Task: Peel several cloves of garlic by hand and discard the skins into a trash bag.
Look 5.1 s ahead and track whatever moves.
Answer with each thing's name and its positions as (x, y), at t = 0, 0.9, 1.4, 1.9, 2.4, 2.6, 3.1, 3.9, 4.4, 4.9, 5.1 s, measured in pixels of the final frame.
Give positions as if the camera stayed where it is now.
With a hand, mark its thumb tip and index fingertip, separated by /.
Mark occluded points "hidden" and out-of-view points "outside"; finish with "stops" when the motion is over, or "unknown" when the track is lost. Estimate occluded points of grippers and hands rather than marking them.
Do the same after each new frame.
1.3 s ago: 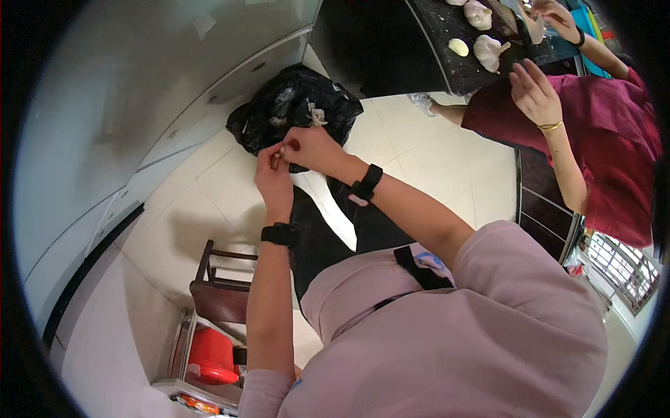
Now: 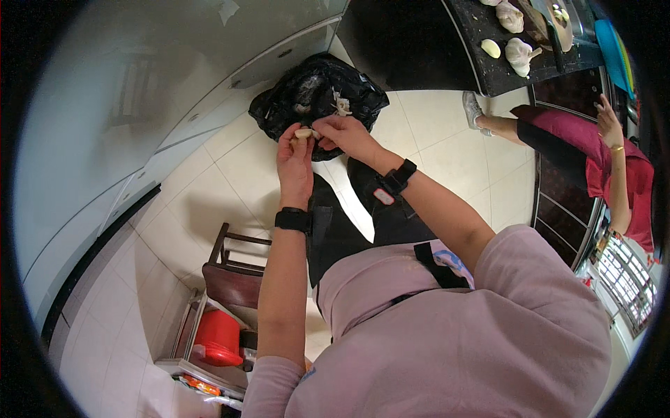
garlic clove: (304, 133) (307, 134) (309, 134) (303, 140) (311, 152) (309, 148) (349, 140) (508, 72) stops
garlic clove: hidden hidden hidden hidden hidden hidden hidden (326, 134) (319, 135) (315, 138) (305, 140)
left hand: (300, 136)/(298, 125) (304, 135)/(303, 123) (305, 134)/(305, 123) (297, 136)/(299, 128) (302, 143)/(303, 141) (298, 144)/(303, 141) (333, 135)/(335, 131) (332, 137)/(329, 120) (327, 141)/(321, 122) (319, 143)/(316, 128) (311, 140)/(307, 125)
right hand: (318, 124)/(315, 125) (318, 130)/(316, 132) (320, 128)/(322, 128) (329, 116)/(326, 117) (321, 123)/(323, 120) (310, 144)/(306, 137) (355, 147)/(348, 135) (464, 97)/(468, 82) (330, 134)/(329, 132) (321, 137)/(323, 134) (325, 130)/(323, 132)

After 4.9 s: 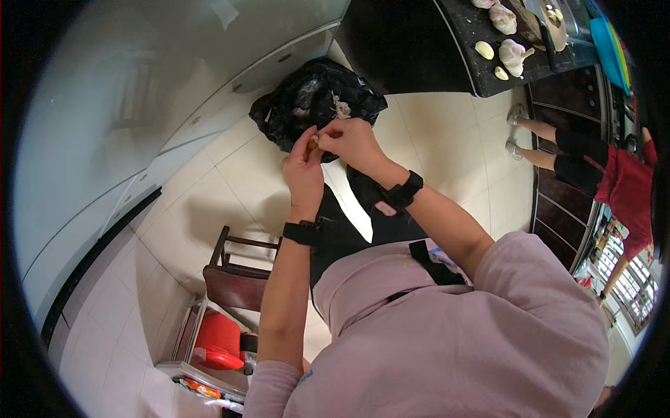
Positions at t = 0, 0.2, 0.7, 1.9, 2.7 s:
garlic clove: (314, 140) (304, 142) (303, 140) stops
left hand: (319, 145)/(315, 130) (311, 142)/(306, 128) stops
right hand: (320, 139)/(322, 136) (324, 132)/(322, 134) (311, 142)/(306, 136) (317, 129)/(318, 127) (310, 131)/(308, 128)

